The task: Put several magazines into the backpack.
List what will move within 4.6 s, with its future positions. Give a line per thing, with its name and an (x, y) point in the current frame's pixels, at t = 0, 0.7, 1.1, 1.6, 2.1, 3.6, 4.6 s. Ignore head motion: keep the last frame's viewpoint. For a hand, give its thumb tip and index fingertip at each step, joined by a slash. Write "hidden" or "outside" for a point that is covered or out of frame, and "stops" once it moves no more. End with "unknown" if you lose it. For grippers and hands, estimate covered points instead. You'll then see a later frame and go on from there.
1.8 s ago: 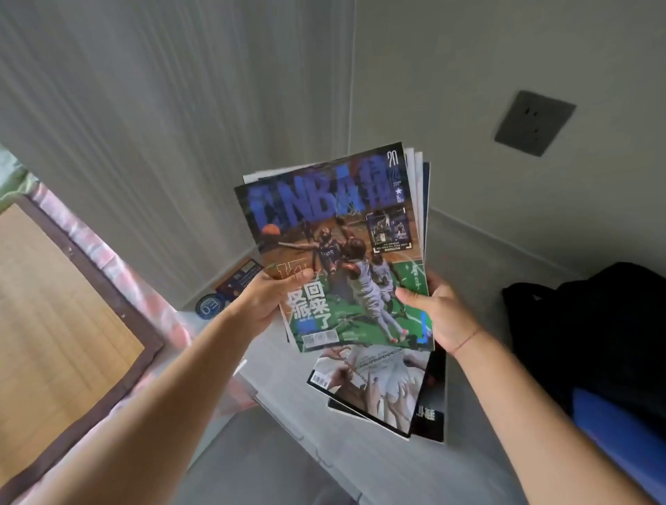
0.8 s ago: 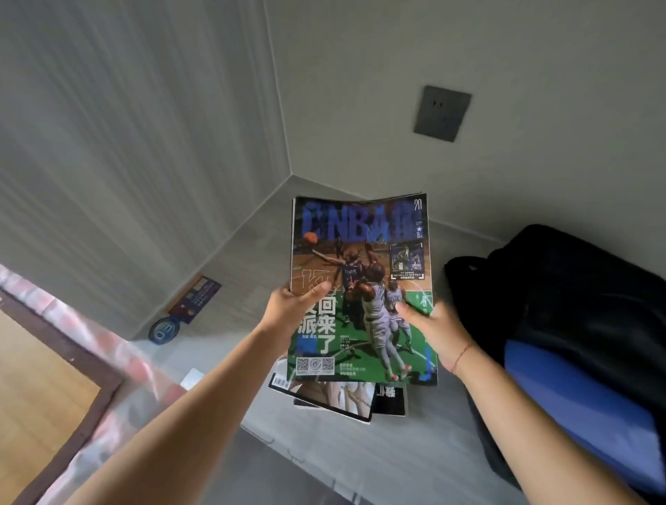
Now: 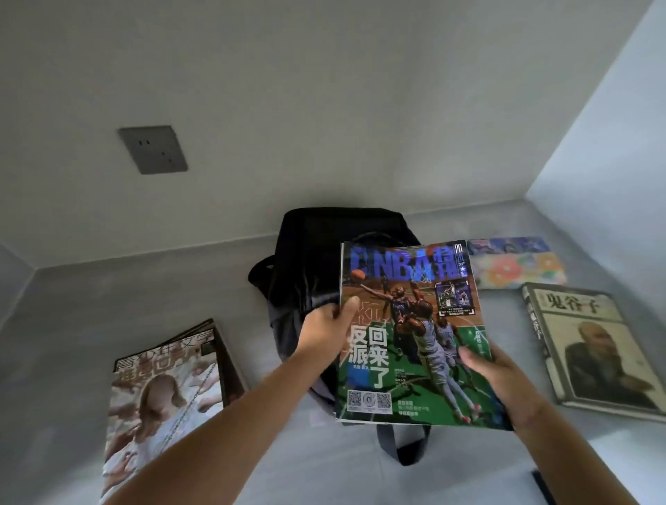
stack of magazines with NBA cover: (414, 329) (407, 380) (370, 306) (370, 295) (363, 295) (374, 300) (374, 300)
stack of magazines with woman in white on cover: (166, 414) (166, 414) (166, 414) (166, 414) (166, 414) (154, 388) (186, 323)
black Nike backpack: (323, 297) (363, 277) (369, 302) (369, 303) (366, 295) (348, 297) (348, 297)
left hand: (356, 297)/(352, 323) (341, 224)/(332, 248) (343, 237)/(330, 262) (340, 250)/(336, 264) (340, 263)/(338, 266) (141, 399)/(129, 403) (171, 320)/(175, 337)
right hand: (454, 355)/(446, 342) (454, 397)/(445, 386) (402, 309)/(399, 303) (406, 324)/(413, 302) (398, 297)/(404, 274) (205, 374)/(203, 355) (236, 315)/(230, 309)

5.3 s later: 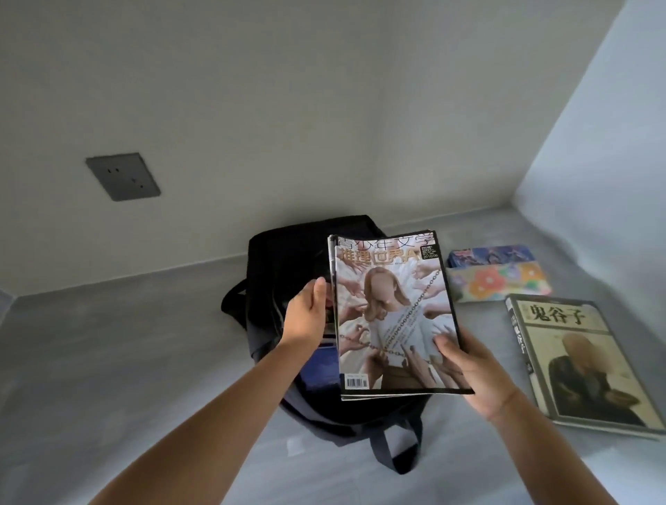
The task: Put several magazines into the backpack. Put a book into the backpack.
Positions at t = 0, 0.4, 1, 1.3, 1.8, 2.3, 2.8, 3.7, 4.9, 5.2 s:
stack of magazines with woman in white on cover: (393, 314) (426, 381) (346, 304) (350, 306) (369, 307) stops
beige hardcover book with portrait: (578, 360) (578, 360) (578, 360) (578, 360) (578, 360) (578, 360) (577, 363) (542, 320) (383, 369) (354, 310)
black Nike backpack: (317, 328) (333, 320) (338, 325) (343, 327) (337, 327) (313, 318) (313, 318) (313, 318) (326, 318) (339, 330)
left hand: (324, 279)/(336, 289) (319, 262)/(314, 261) (315, 256)/(315, 257) (317, 263)/(318, 264) (347, 281)/(357, 262) (508, 326)/(498, 308) (538, 337)/(537, 339) (504, 286)/(494, 298) (318, 251)/(316, 253) (319, 255)/(318, 256)
right hand: (435, 340)/(422, 323) (466, 405)/(450, 382) (370, 299)/(374, 296) (385, 329)/(387, 318) (409, 320)/(412, 318) (578, 333)/(580, 320) (606, 348)/(606, 360) (580, 322)/(556, 311) (414, 350)/(400, 357) (377, 283)/(377, 296)

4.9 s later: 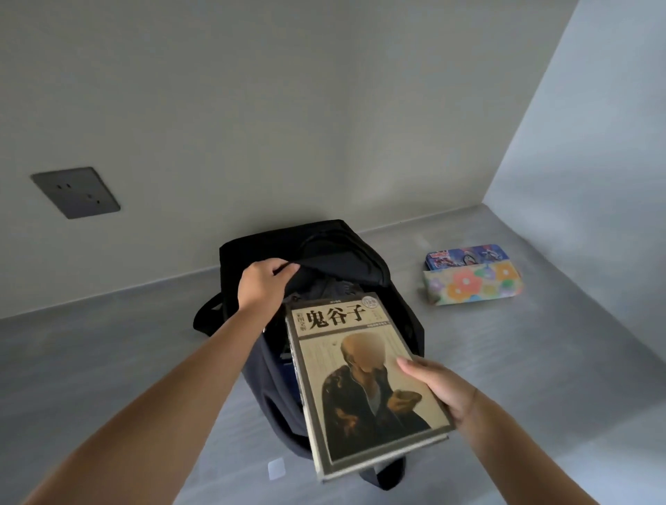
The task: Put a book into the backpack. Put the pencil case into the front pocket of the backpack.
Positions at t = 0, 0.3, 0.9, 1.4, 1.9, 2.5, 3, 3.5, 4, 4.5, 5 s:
beige hardcover book with portrait: (364, 380) (333, 320) (331, 307) (335, 306) (335, 313) hidden hidden hidden hidden hidden hidden
black Nike backpack: (307, 328) (320, 340) (320, 339) (322, 336) (332, 333) (330, 334) (333, 333) (331, 336) (328, 339) (330, 332) (332, 325)
left hand: (293, 261)/(292, 264) (294, 266)/(294, 266) (297, 272)/(299, 274) (311, 291)/(302, 280) (255, 274)/(259, 293) (294, 340)/(299, 343) (302, 317)/(297, 311) (308, 293)/(301, 302) (304, 289)/(297, 285) (296, 255)/(298, 257) (330, 272)/(313, 256)
right hand: (395, 359)/(381, 366) (355, 292)/(356, 304) (357, 321)/(357, 328) (367, 297)/(379, 305) (375, 250)/(373, 246) (411, 306)/(406, 304) (403, 298)/(385, 298) (349, 308)/(334, 283) (348, 321)/(338, 285) (366, 298)/(359, 277) (462, 272)/(460, 293)

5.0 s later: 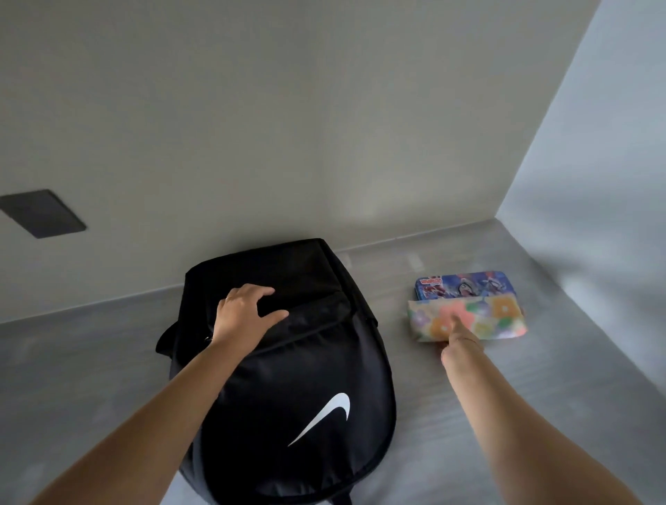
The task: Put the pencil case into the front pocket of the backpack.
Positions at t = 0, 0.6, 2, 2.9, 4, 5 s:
floral pencil pouch: (467, 319) (449, 299) (268, 316) (273, 297) hidden hidden
blue cartoon pencil tin: (464, 286) (464, 286) (464, 286) (464, 286) (465, 289) (426, 265)
black Nike backpack: (283, 367) (285, 372) (284, 380) (284, 377) (278, 354) (278, 354)
left hand: (286, 306)/(272, 286) (257, 287)/(256, 286) (222, 313)/(226, 315) (241, 297)/(244, 296) (436, 295)/(414, 294) (386, 280)/(366, 276)
right hand: (450, 308)/(449, 330) (438, 298)/(440, 291) (255, 333)/(258, 333) (301, 276)/(274, 278) (488, 287)/(514, 282) (448, 267)/(446, 262)

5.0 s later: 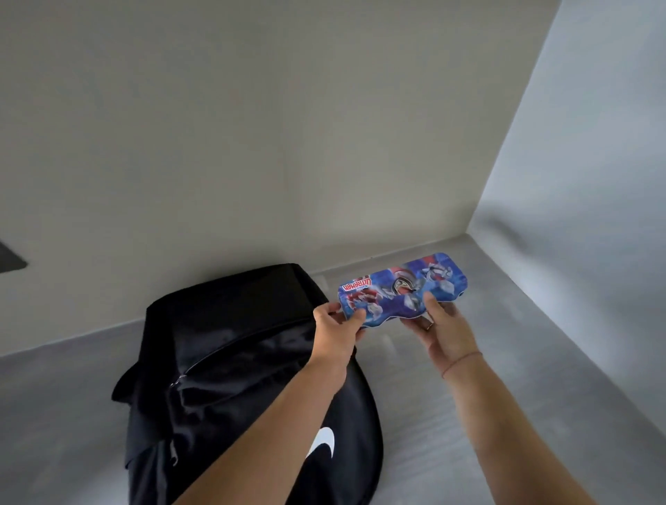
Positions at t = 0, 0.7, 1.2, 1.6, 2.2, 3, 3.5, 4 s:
blue cartoon pencil tin: (402, 289) (241, 440) (219, 381) (215, 376) (210, 363) (213, 357) (202, 375) (202, 375)
black Nike backpack: (250, 401) (250, 401) (262, 417) stops
left hand: (362, 307)/(342, 304) (216, 348)/(212, 334) (207, 347)/(207, 342) (202, 347)/(203, 343) (194, 348)/(196, 346) (196, 353)/(197, 351) (186, 368)/(174, 361) (177, 381)/(177, 392)
right hand: (424, 291)/(421, 285) (292, 380)/(278, 392) (261, 353)/(266, 353) (252, 359)/(259, 357) (236, 341)/(246, 343) (231, 361)/(238, 354) (249, 374)/(253, 368) (182, 405)/(181, 368)

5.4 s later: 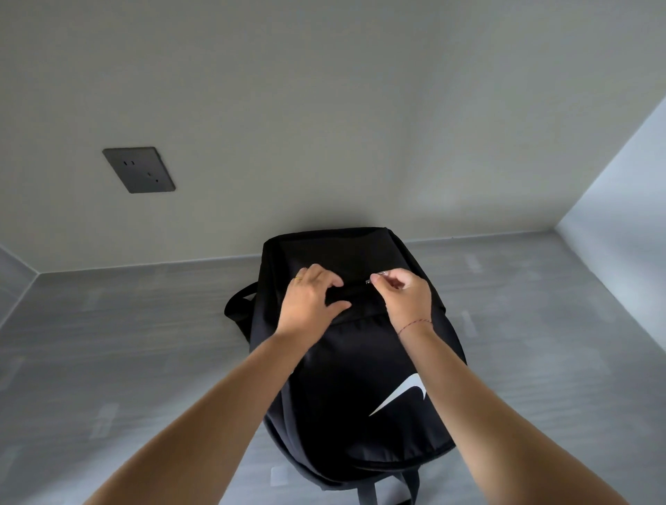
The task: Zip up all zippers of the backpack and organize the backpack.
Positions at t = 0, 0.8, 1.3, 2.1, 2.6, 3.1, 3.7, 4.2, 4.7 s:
left hand: (347, 302)/(340, 284) (350, 298)/(347, 292) (285, 351)/(253, 357) (273, 365)/(282, 367) (272, 356)/(278, 361) (275, 360)/(284, 361) (272, 362)/(280, 360) (273, 359)/(278, 360) (310, 409)/(295, 427)
right hand: (373, 274)/(373, 277) (423, 274)/(425, 279) (294, 368)/(293, 367) (281, 367)/(282, 358) (286, 366)/(278, 364) (280, 360)/(279, 372) (288, 354)/(293, 345) (288, 401)/(299, 422) (318, 445)/(335, 484)

